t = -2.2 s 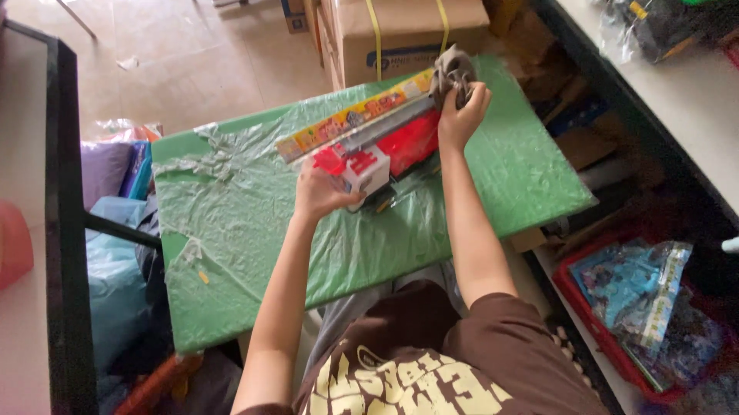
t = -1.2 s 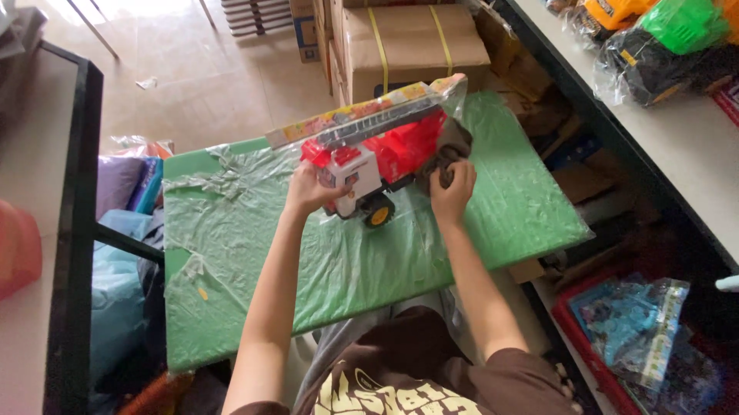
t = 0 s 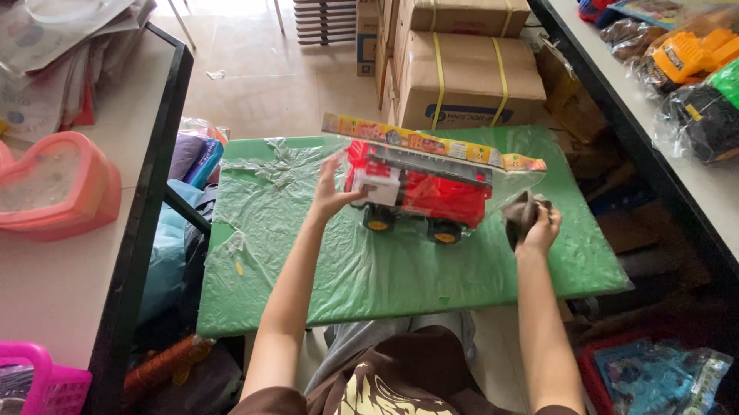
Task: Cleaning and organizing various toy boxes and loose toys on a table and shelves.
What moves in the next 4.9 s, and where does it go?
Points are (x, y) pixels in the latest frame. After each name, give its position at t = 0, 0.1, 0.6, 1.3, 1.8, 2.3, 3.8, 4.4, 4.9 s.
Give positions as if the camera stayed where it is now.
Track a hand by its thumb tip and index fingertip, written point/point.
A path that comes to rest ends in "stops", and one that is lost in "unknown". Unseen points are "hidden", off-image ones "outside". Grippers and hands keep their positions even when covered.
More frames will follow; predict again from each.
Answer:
bagged red toy fire truck: (418, 187) (418, 184) (414, 189) (406, 186) (415, 203) (396, 181) (400, 162) (400, 162) (399, 168)
brown cleaning cloth: (521, 217) (512, 212) (491, 227) (477, 225) (440, 248) (413, 209) (470, 126) (385, 208) (452, 225)
left hand: (368, 192)/(345, 149) (363, 182)/(324, 157) (374, 195)/(345, 168) (395, 207)/(372, 173) (395, 219)/(391, 179) (378, 270)/(342, 219) (368, 201)/(356, 168) (364, 200)/(358, 182) (370, 208)/(363, 194)
right hand: (544, 206)/(548, 203) (531, 201)/(536, 194) (507, 215)/(504, 217) (485, 194)/(470, 188) (444, 240)/(435, 227) (394, 211)/(408, 196) (482, 105)/(494, 101) (398, 195)/(408, 189) (465, 224)/(479, 216)

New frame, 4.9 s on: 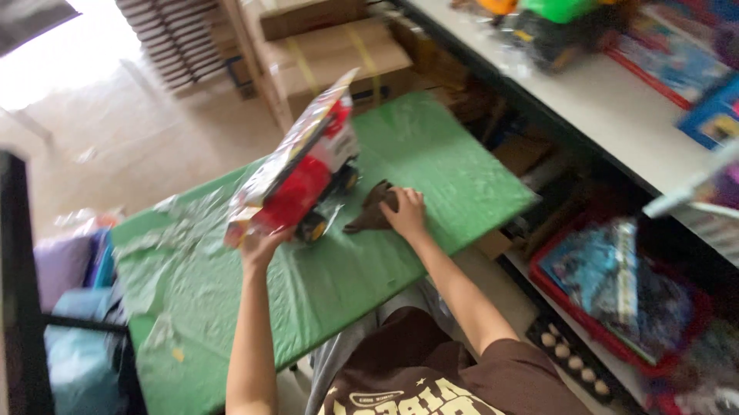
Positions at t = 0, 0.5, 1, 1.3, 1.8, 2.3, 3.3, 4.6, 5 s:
bagged red toy fire truck: (303, 179) (335, 152) (522, 73) (609, 46) (636, 12) (644, 27) stops
brown cleaning cloth: (374, 209) (391, 200) (391, 200) (391, 200) (391, 200) (391, 200) (391, 200) hidden hidden
pale blue basket of bagged dolls: (704, 196) (704, 196) (704, 196) (704, 196) (704, 196) (704, 196) outside outside outside
left hand: (291, 230)/(279, 219) (317, 217)/(274, 187) (478, 133)/(442, 94) (550, 102)/(536, 68) (601, 74)/(550, 27) (572, 82)/(566, 70) (722, 257)/(725, 205) outside outside
right hand: (385, 202)/(394, 190) (396, 188)/(412, 163) (556, 123)/(593, 111) (617, 105)/(643, 106) (597, 86)/(633, 62) (617, 97)/(622, 73) outside outside outside

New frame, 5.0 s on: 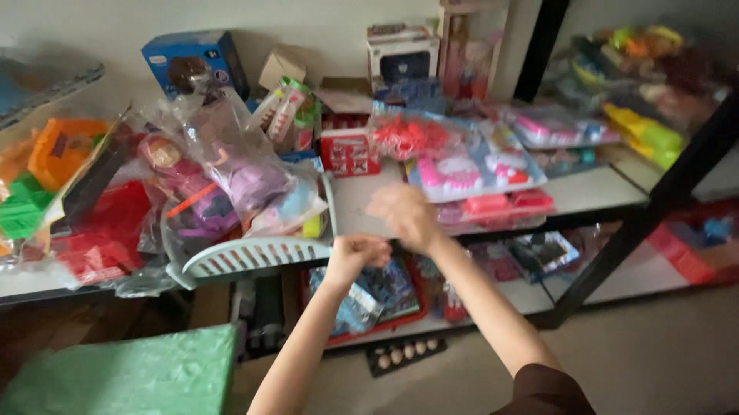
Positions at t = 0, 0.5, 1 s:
clear bag of red toys: (412, 136) (403, 138) (395, 191)
left hand: (378, 241)/(385, 237) (382, 228)/(383, 233) (377, 236)/(362, 213)
right hand: (386, 219)/(374, 204) (421, 148)/(406, 129) (410, 216)/(401, 216)

